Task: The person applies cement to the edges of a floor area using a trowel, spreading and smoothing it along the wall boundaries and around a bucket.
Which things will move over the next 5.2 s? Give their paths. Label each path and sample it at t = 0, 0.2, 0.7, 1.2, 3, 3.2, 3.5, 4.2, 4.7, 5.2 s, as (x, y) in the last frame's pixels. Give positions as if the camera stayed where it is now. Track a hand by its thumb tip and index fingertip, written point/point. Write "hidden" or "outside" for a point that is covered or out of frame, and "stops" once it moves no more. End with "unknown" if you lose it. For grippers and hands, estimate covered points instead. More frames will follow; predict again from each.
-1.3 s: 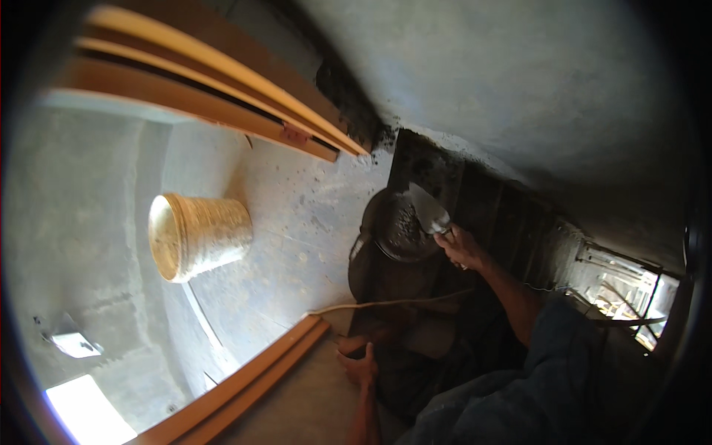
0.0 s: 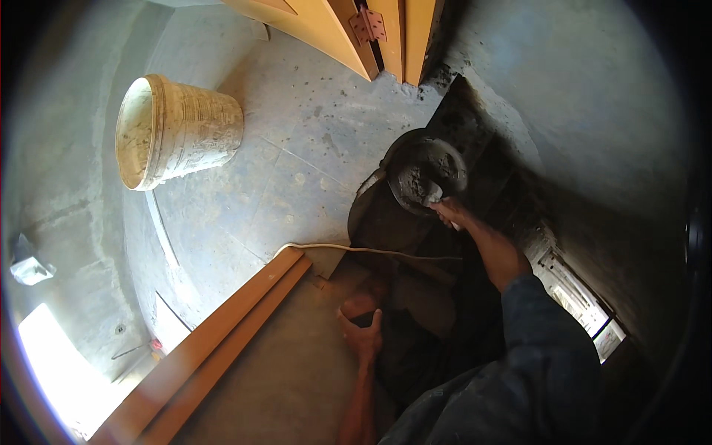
metal trowel with pale handle: (431, 194) (441, 192) (452, 170) (608, 185) (448, 159) (425, 182) (426, 190) (664, 226) (447, 192) (458, 181)
left hand: (376, 308)/(336, 306) (390, 318)/(348, 323) (294, 390)/(254, 394) (255, 330)/(230, 323) (357, 272)/(341, 235) (355, 272)/(339, 235) (357, 263)/(341, 228) (321, 249)/(295, 218) (344, 240)/(320, 210) (349, 268)/(327, 231)
right hand: (429, 204)/(438, 214) (448, 210)/(455, 213) (469, 212)/(462, 217) (579, 207)/(577, 180) (456, 180)/(459, 178) (423, 194)/(429, 198) (437, 213)/(439, 207) (650, 183)/(659, 185) (429, 222)/(434, 209) (459, 208)/(465, 200)

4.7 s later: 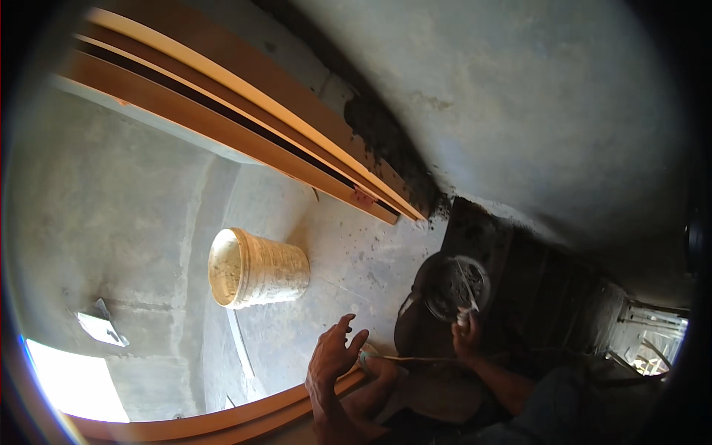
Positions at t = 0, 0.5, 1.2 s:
metal trowel with pale handle: (466, 297) (485, 286) (464, 296)
left hand: (366, 336)/(354, 320) (367, 351)/(355, 331) (372, 347)/(359, 326)
right hand: (454, 325)/(459, 314) (490, 308)/(495, 299) (471, 321)/(474, 323)

